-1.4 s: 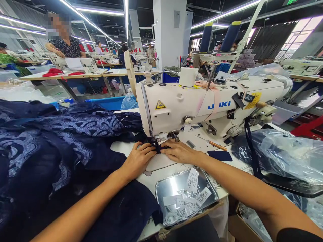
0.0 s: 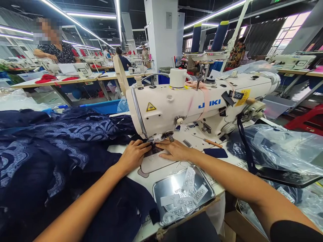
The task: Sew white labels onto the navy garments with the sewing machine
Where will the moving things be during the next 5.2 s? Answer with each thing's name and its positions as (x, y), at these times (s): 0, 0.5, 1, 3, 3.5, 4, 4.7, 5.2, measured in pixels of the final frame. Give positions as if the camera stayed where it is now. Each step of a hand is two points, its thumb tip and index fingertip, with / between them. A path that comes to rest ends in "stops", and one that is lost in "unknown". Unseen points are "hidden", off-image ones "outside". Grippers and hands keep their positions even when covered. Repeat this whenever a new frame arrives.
navy lace garment: (95, 152) (93, 153) (92, 150) (98, 144) stops
navy lace garment: (119, 207) (119, 207) (119, 207) (119, 207) (119, 207) (104, 217) (121, 185) (111, 189)
small navy fabric patch: hidden (157, 148) (159, 148) (162, 145) stops
right hand: (159, 156)/(155, 147) (163, 159)/(164, 151) (171, 151)/(168, 155) (167, 150)/(170, 148) (166, 149)/(169, 147) (181, 151)/(179, 151) (200, 183)/(202, 185) (203, 182)/(204, 186)

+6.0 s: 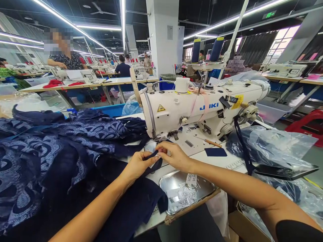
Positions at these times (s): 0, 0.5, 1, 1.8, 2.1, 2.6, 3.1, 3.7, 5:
navy lace garment: (119, 182) (119, 179) (119, 179) (124, 166) (120, 176) stops
left hand: (161, 157)/(158, 163) (161, 156)/(158, 159) (160, 155)/(157, 158) (159, 152)/(160, 155) (157, 157)/(157, 161) (155, 161)/(154, 166) (155, 160)/(153, 164) (159, 164)/(159, 166) (162, 165)/(162, 169)

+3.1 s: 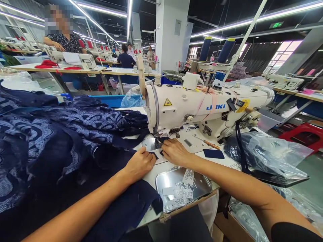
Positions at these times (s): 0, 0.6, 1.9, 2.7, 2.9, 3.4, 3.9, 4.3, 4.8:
navy lace garment: (114, 171) (115, 170) (116, 170) (114, 168) (114, 168) (114, 168) (113, 169) (109, 168) (113, 160)
left hand: (153, 156)/(151, 160) (158, 160)/(156, 163) (159, 162)/(159, 165) (158, 156)/(156, 157) (158, 156)/(156, 159) (157, 156)/(153, 161) (153, 159)/(152, 159) (138, 159)/(145, 157) (148, 158)/(156, 154)
right hand: (163, 151)/(164, 152) (166, 153)/(164, 154) (162, 152)/(165, 155) (162, 154)/(166, 157) (162, 154)/(164, 158) (164, 157)/(158, 158) (164, 158)/(159, 159) (167, 155)/(161, 155) (166, 151)/(162, 150)

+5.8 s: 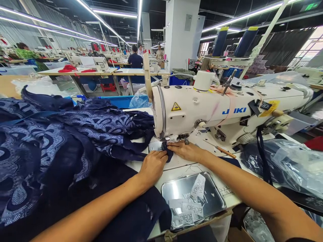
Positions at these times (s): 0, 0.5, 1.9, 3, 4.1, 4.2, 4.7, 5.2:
navy lace garment: (117, 156) (119, 153) (125, 153) (124, 150) (120, 140) (121, 139) (123, 136) (120, 134)
left hand: (164, 160)/(168, 159) (165, 157)/(168, 157) (164, 153)/(163, 156) (157, 155)/(165, 153) (157, 148)/(159, 143) (157, 147)/(159, 144) (157, 147)/(159, 145) (158, 144)/(159, 144)
right hand: (174, 150)/(167, 149) (174, 147)/(166, 147) (172, 155)/(167, 155) (172, 156)/(167, 153) (175, 160)/(175, 152) (179, 157)/(176, 153) (177, 154)/(175, 155) (175, 154)/(173, 155)

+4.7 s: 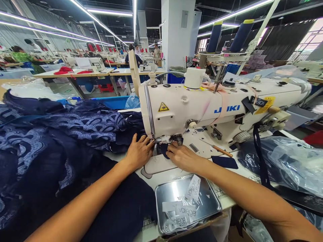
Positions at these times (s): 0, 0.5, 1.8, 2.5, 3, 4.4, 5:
navy lace garment: (121, 208) (121, 208) (130, 194) (124, 207) (122, 205) (126, 218) (120, 228)
white printed label: hidden hidden hidden (177, 208) (182, 190) (193, 177) (157, 169)
small navy fabric patch: (164, 149) (162, 149) (172, 146) stops
left hand: (152, 148)/(153, 146) (152, 146)/(153, 145) (149, 162)/(150, 161) (151, 164)/(155, 155) (155, 162)/(156, 157) (161, 161)/(158, 161) (161, 165)/(161, 168)
right hand: (172, 156)/(170, 157) (170, 156)/(168, 157) (187, 156)/(184, 153) (182, 213)/(177, 214) (188, 196)/(187, 200) (193, 170)/(196, 170) (161, 159)/(163, 160)

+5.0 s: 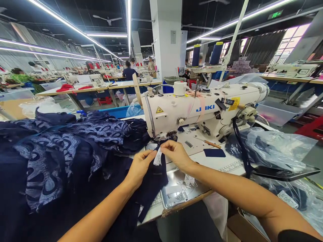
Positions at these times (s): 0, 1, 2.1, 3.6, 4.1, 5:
navy lace garment: (137, 185) (131, 185) (128, 172) (124, 191) (125, 188) (126, 184)
white printed label: (158, 157) (140, 152) hidden hidden hidden hidden
left hand: (161, 152)/(161, 156) (144, 149)/(143, 150) (159, 153)/(159, 156) (156, 155)/(156, 157) (159, 157)/(161, 156) (161, 156)/(159, 161)
right hand: (160, 149)/(162, 151) (162, 155)/(158, 150) (181, 126)/(178, 124) (163, 152)/(164, 154) (163, 151)/(164, 154) (167, 155)/(161, 156)

